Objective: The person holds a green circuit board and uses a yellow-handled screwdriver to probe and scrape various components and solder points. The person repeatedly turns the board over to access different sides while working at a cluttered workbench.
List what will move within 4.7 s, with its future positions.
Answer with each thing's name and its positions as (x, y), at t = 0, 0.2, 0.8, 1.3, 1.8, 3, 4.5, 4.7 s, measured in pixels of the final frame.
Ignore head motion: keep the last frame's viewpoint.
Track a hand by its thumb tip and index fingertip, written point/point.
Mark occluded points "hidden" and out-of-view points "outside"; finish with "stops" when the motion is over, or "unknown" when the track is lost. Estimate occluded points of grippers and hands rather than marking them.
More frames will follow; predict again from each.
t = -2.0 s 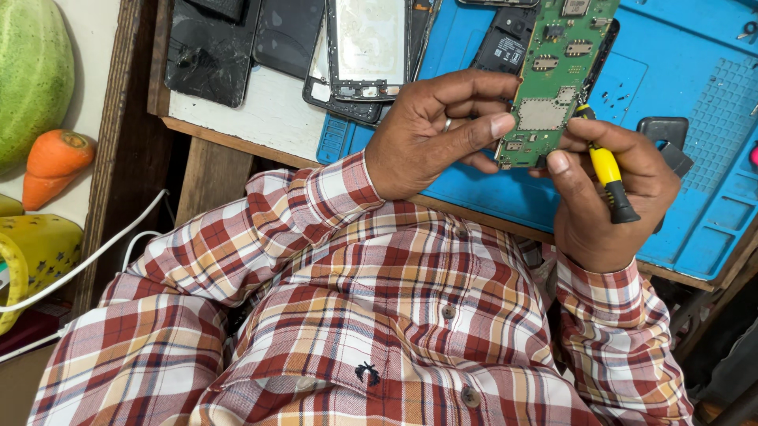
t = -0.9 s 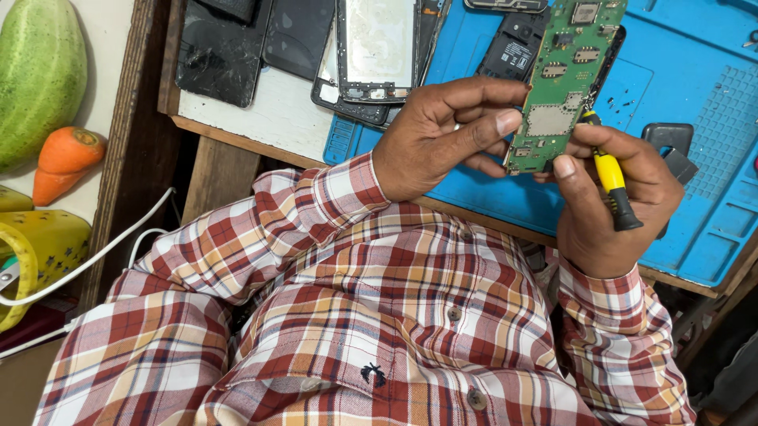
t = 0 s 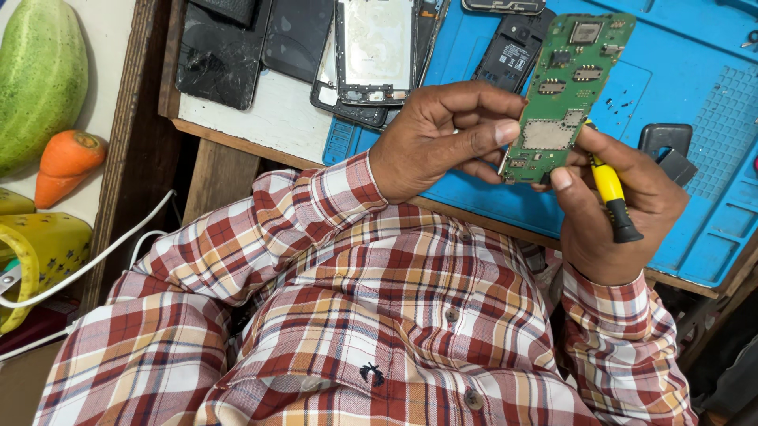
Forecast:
green circuit board: (565, 97) (564, 95) (551, 108) (554, 145) (552, 143) (585, 108) (601, 110) (593, 113)
yellow-handled screwdriver: (609, 186) (608, 184) (614, 185) (622, 178) (607, 171) (626, 149) (642, 157) (634, 159)
left hand: (505, 128)/(526, 108) (504, 129)/(527, 106) (506, 130)/(527, 123) (512, 167)/(539, 112) (515, 170)/(534, 106) (501, 152)/(531, 113) (514, 181)/(537, 125) (514, 189)/(547, 115)
right hand: (561, 173)/(581, 139) (562, 173)/(585, 133) (576, 167)/(583, 151) (589, 165)/(594, 147) (562, 160)/(577, 131) (589, 141)/(610, 100) (597, 146)/(627, 110) (590, 148)/(616, 118)

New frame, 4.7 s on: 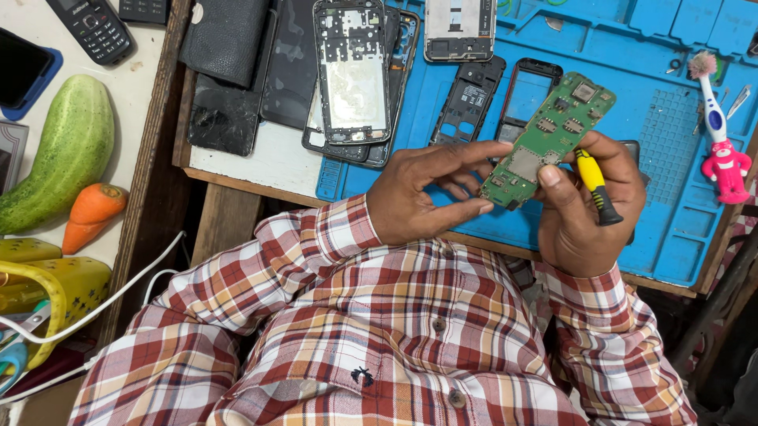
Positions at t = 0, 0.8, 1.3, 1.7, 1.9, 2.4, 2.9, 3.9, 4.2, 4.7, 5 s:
green circuit board: (547, 140) (545, 141) (546, 140) (547, 140) (542, 142) (501, 154) (493, 133) stops
yellow-handled screwdriver: (591, 176) (588, 177) (588, 177) (589, 177) (588, 178) (554, 187) (548, 188) (555, 191) stops
left hand: (488, 210)/(507, 144) (486, 209)/(505, 148) (486, 208)/(505, 148) (487, 208)/(506, 147) (483, 213)/(497, 137) (471, 167)/(488, 145) (464, 152)/(471, 127) (468, 160)/(473, 140) (468, 157)/(475, 131) stops
right hand: (551, 169)/(571, 142) (547, 169)/(566, 141) (547, 170)/(564, 140) (548, 169)/(565, 141) (548, 172)/(562, 142) (525, 186)/(523, 150) (517, 192)/(516, 157) (519, 196)/(522, 172) (520, 196)/(523, 170) (520, 195)/(523, 171) (523, 191)/(531, 167)

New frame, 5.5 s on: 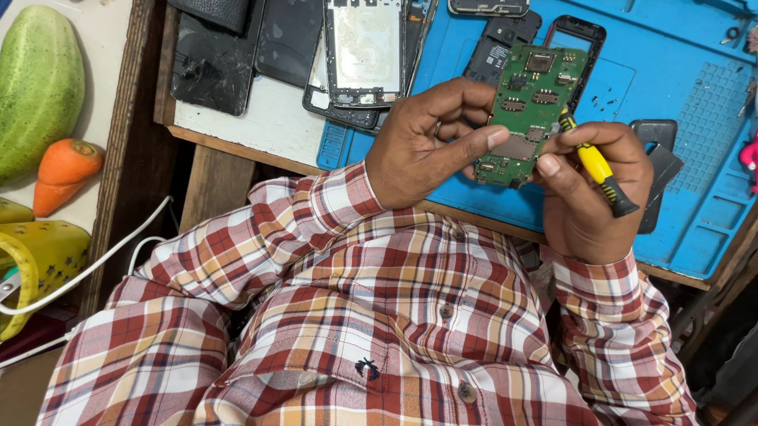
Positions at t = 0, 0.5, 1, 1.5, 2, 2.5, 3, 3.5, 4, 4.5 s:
green circuit board: (529, 115) (530, 116) (530, 118) (529, 120) (533, 134) (534, 135) (534, 137) (536, 134) (542, 130) (542, 131)
left hand: (495, 135)/(507, 105) (496, 137)/(507, 107) (495, 137)/(508, 108) (495, 139)/(508, 110) (499, 152)/(513, 126) (500, 152)/(515, 124) (501, 154)/(515, 127) (502, 159)/(517, 130) (507, 153)/(523, 125) (506, 153)/(519, 128)
right hand: (548, 159)/(570, 146) (550, 162)/(572, 148) (548, 164)/(570, 148) (549, 165)/(573, 150) (561, 162)/(582, 149) (558, 164)/(580, 147) (557, 164)/(578, 150) (563, 159)/(574, 142) stops

